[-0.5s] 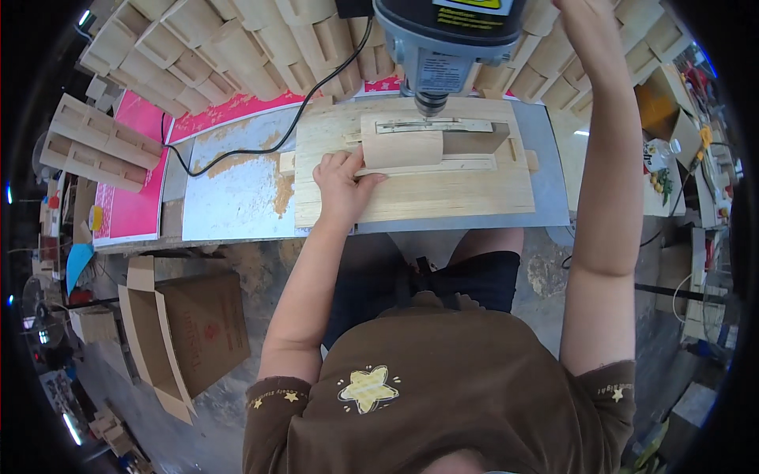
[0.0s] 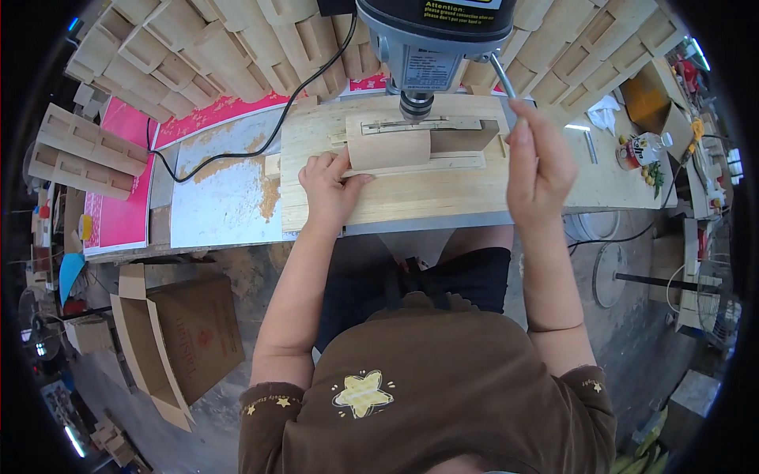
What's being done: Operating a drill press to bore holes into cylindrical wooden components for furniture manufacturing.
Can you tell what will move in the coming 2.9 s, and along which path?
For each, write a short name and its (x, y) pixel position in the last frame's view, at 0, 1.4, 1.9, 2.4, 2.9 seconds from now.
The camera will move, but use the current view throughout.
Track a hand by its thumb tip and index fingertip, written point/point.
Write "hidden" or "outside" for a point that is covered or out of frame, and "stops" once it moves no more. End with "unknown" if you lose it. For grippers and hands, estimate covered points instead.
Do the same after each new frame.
slotted wooden cylinder: (388, 143) (415, 140) (413, 140) (391, 156) (223, 197)
metal drill press feed lever: (503, 78) (488, 87) (502, 20) hidden hidden
wooden drilling guide jig: (451, 132) (451, 132) (451, 132) (451, 145) (461, 178)
left hand: (369, 181)/(356, 148) (393, 177)/(379, 145) (396, 176)/(381, 146) (369, 178)/(354, 155) (209, 222)/(202, 196)
right hand: (511, 129)/(509, 109) (479, 133)/(478, 120) outside (473, 153)/(476, 132) (500, 191)/(501, 172)

